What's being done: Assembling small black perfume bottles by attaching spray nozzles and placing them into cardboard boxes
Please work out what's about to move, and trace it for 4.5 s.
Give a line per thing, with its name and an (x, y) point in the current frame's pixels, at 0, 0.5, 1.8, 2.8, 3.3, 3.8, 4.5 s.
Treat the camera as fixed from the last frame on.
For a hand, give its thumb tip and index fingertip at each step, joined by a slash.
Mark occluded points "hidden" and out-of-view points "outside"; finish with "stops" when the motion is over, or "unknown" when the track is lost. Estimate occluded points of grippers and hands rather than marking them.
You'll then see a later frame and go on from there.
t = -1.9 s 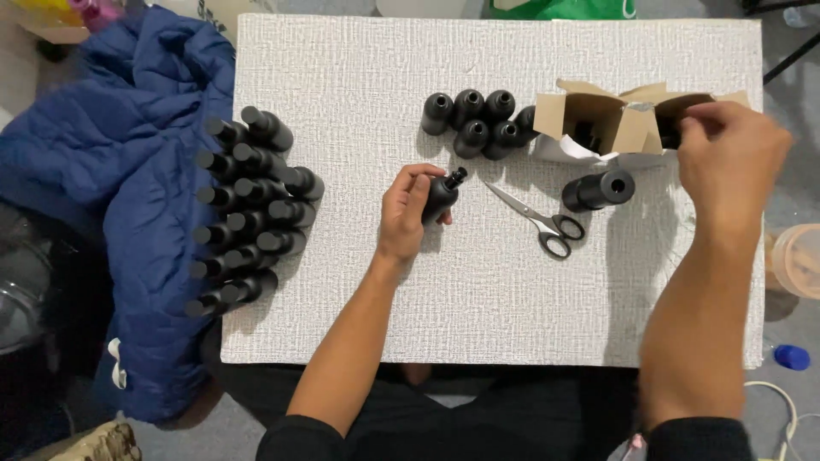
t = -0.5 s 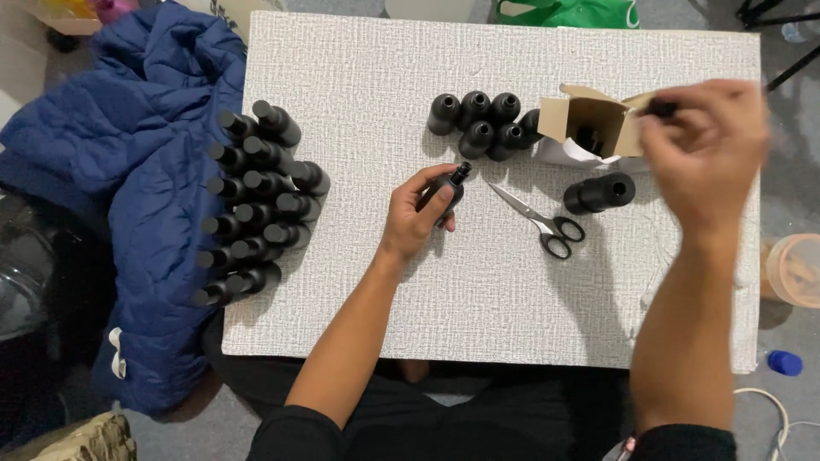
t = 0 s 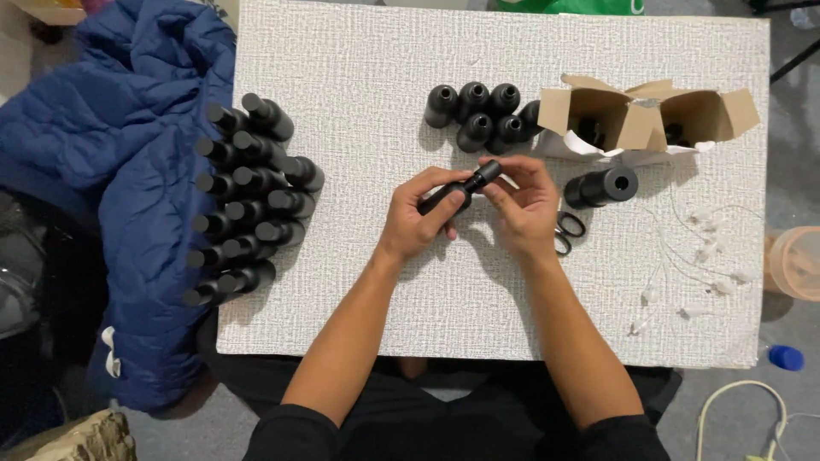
black perfume bottle: (446, 199) (449, 203) (450, 210) (457, 209) (456, 212) (463, 211) (459, 218)
black bottle cap: (484, 175) (489, 181) (469, 174) (467, 180) stops
left hand: (461, 191)/(469, 174) (452, 194)/(467, 175) (450, 193)/(467, 152) (467, 212)/(479, 157) (472, 217)/(477, 153) (471, 225)/(478, 152) (454, 203)/(479, 161)
right hand: (482, 186)/(502, 165) (490, 189)/(506, 169) (425, 252)/(470, 156) (430, 236)/(468, 165) (435, 237)/(467, 167) (432, 247)/(468, 166) (428, 244)/(465, 171)

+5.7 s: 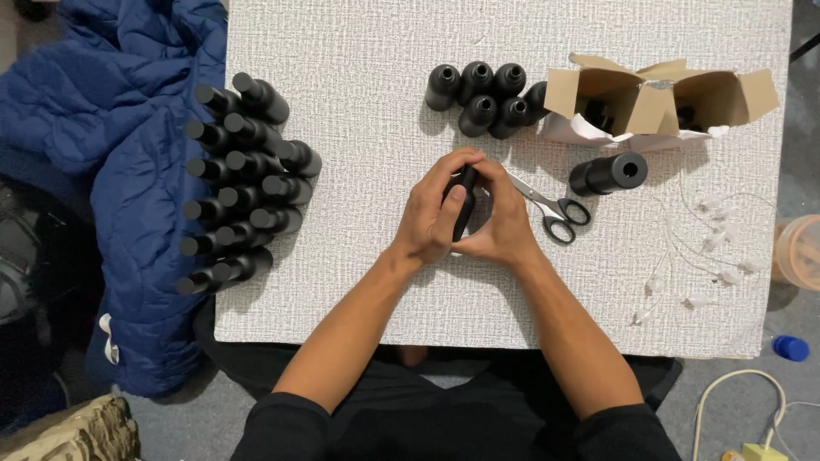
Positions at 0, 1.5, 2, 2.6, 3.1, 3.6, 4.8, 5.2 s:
black perfume bottle: (461, 211) (448, 177) (454, 181) (436, 174) (448, 181) (454, 182) (298, 120) (280, 118)
black bottle cap: (468, 178) (491, 178) (487, 192) (477, 172) (489, 172) (497, 180) (292, 110) (270, 108)
left hand: (460, 185)/(483, 157) (470, 193)/(449, 154) (472, 203)/(451, 157) (454, 170)/(443, 142) (450, 174)/(458, 163) (471, 190)/(461, 166) (419, 148)/(423, 123) (437, 162)/(439, 136)
right hand: (431, 234)/(468, 168) (485, 187)/(490, 166) (498, 174)/(491, 211) (491, 183)/(490, 160) (493, 183)/(497, 156) (504, 184)/(497, 172) (304, 142)/(284, 101) (308, 156)/(272, 96)

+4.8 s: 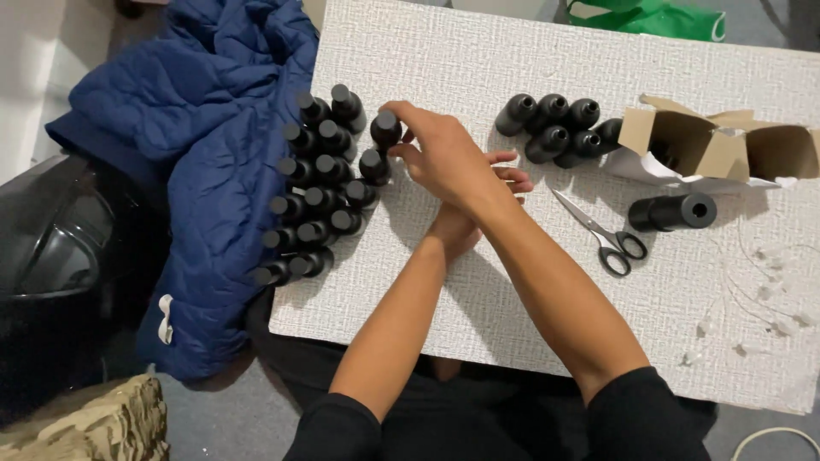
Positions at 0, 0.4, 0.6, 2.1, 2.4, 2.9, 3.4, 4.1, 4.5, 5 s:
black perfume bottle: (386, 129) (365, 127) (361, 128) stops
black bottle cap: (386, 120) (359, 117) (357, 119) (348, 114) stops
black perfume bottle: (515, 114) (515, 114) (515, 114) (490, 193) (478, 183) (474, 174) (473, 162) stops
black cylindrical pressing tool: (671, 213) (671, 213) (671, 213) (671, 213) (681, 209) (759, 212) (779, 198) stops
left hand: (484, 164)/(489, 142) (498, 178)/(501, 155) (496, 177)/(499, 153) (515, 201)/(515, 174) (499, 183)/(506, 164) (496, 180)/(486, 141) (510, 194)/(505, 178) (558, 211)/(568, 200) (624, 208)/(647, 167) (627, 186)/(633, 163)
right hand: (390, 150)/(380, 112) (386, 163)/(362, 106) (378, 166)/(358, 113) (557, 226)/(560, 210) (666, 203)/(708, 185) (742, 221)/outside (671, 184)/(684, 162) (653, 189)/(654, 190) (647, 196)/(659, 184) (647, 204)/(638, 194)

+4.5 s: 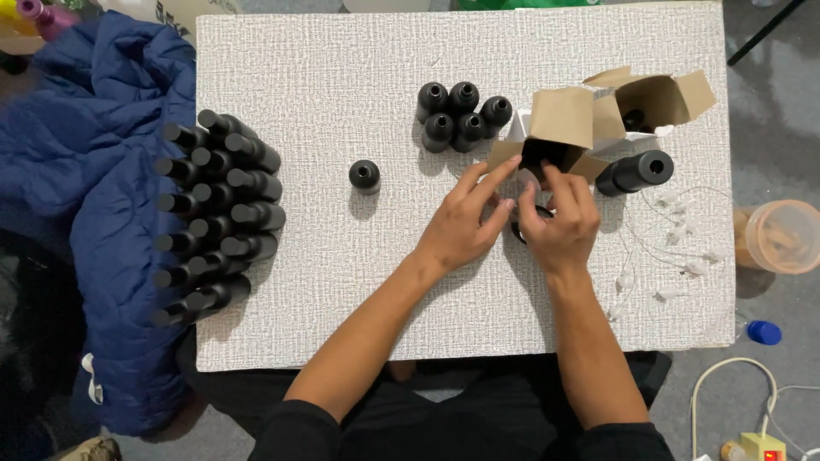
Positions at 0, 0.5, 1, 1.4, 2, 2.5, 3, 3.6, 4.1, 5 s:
small black nozzle collar: hidden hidden hidden (569, 190) hidden hidden (554, 241) stops
left hand: (508, 201)/(517, 159) (515, 178)/(513, 155) (511, 180)/(512, 159) (512, 178)/(505, 155) (511, 179)/(502, 154) (510, 182)/(508, 151) (512, 179)/(509, 150) (511, 182)/(505, 152) stops
right hand: (535, 184)/(543, 171) (538, 191)/(527, 184) (547, 169)/(545, 178) (568, 197)/(577, 171) (576, 201)/(580, 191) (538, 171)/(545, 185) (537, 153)/(547, 173) (541, 161)/(546, 183) (540, 160)/(527, 164) (543, 157)/(546, 160)

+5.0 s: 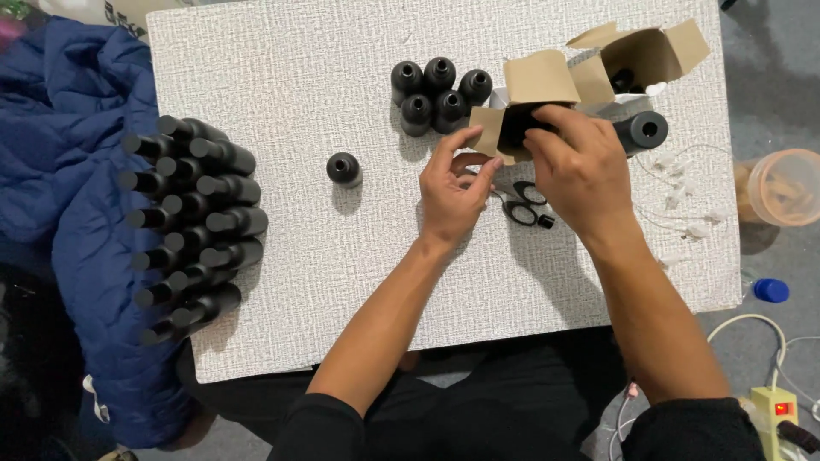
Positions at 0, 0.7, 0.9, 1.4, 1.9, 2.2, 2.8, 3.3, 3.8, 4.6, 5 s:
open cardboard box: (536, 109) (542, 105) (543, 107) (541, 121) (541, 123) (545, 123) (552, 117) (542, 107) (533, 99) stops
small black nozzle collar: (545, 222) (545, 222) (545, 222) (545, 222) (545, 222) (545, 222) (545, 222) (545, 222) (545, 222) (545, 222) (563, 199)
small black spray button: hidden hidden hidden hidden hidden hidden hidden hidden (565, 172) (568, 201) (567, 203)
left hand: (499, 159)/(479, 126) (502, 163)/(487, 130) (498, 162)/(484, 128) (503, 162)/(487, 127) (507, 168)/(493, 139) (509, 168)/(494, 144) (509, 167)/(494, 143) (508, 168)/(491, 137) (520, 171)/(493, 114) (475, 155)/(468, 134) (403, 152)/(400, 142)
right hand: (525, 132)/(529, 135) (539, 146)/(537, 149) (546, 143)/(541, 137) (555, 165)/(534, 166) (556, 188)/(542, 176) (547, 191)/(537, 173) (530, 133)/(520, 113) (543, 135)/(540, 116) (572, 183)/(584, 164) (581, 208)/(577, 200) (564, 206)/(571, 190)

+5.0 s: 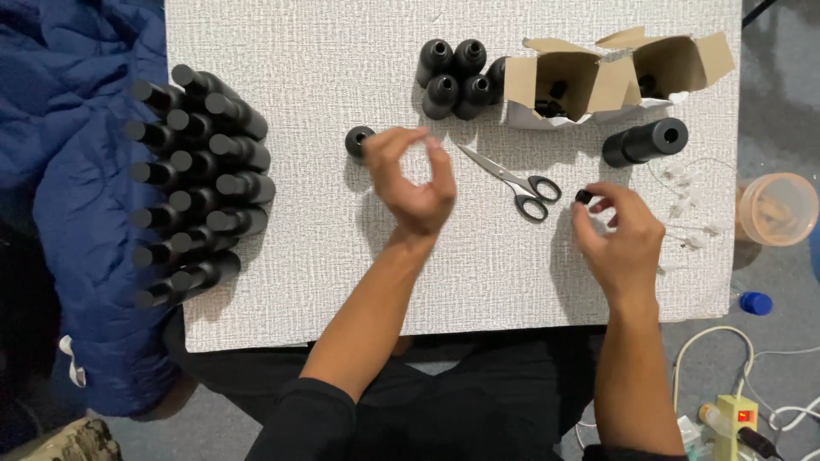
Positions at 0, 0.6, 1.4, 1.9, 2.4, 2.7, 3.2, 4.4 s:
black perfume bottle: (359, 142) (377, 137) (390, 145) (367, 141) (365, 147) stops
clear spray pump with tube: hidden hidden (660, 228) (699, 217) (600, 201) (534, 191) (450, 219) (454, 148)
left hand: (428, 134)/(428, 123) (390, 133)/(372, 96) (404, 142)/(398, 115) (379, 136)/(371, 111) (413, 146)/(409, 135) (489, 187)/(500, 177) (479, 192)/(488, 167) (459, 152)/(462, 140)
right hand: (580, 205)/(590, 189) (571, 202)/(588, 175) (645, 215)/(647, 210) (711, 206)/(712, 199) (749, 180)/(773, 162) (582, 171)/(592, 146) (486, 175)/(492, 160) (477, 231)/(499, 185)

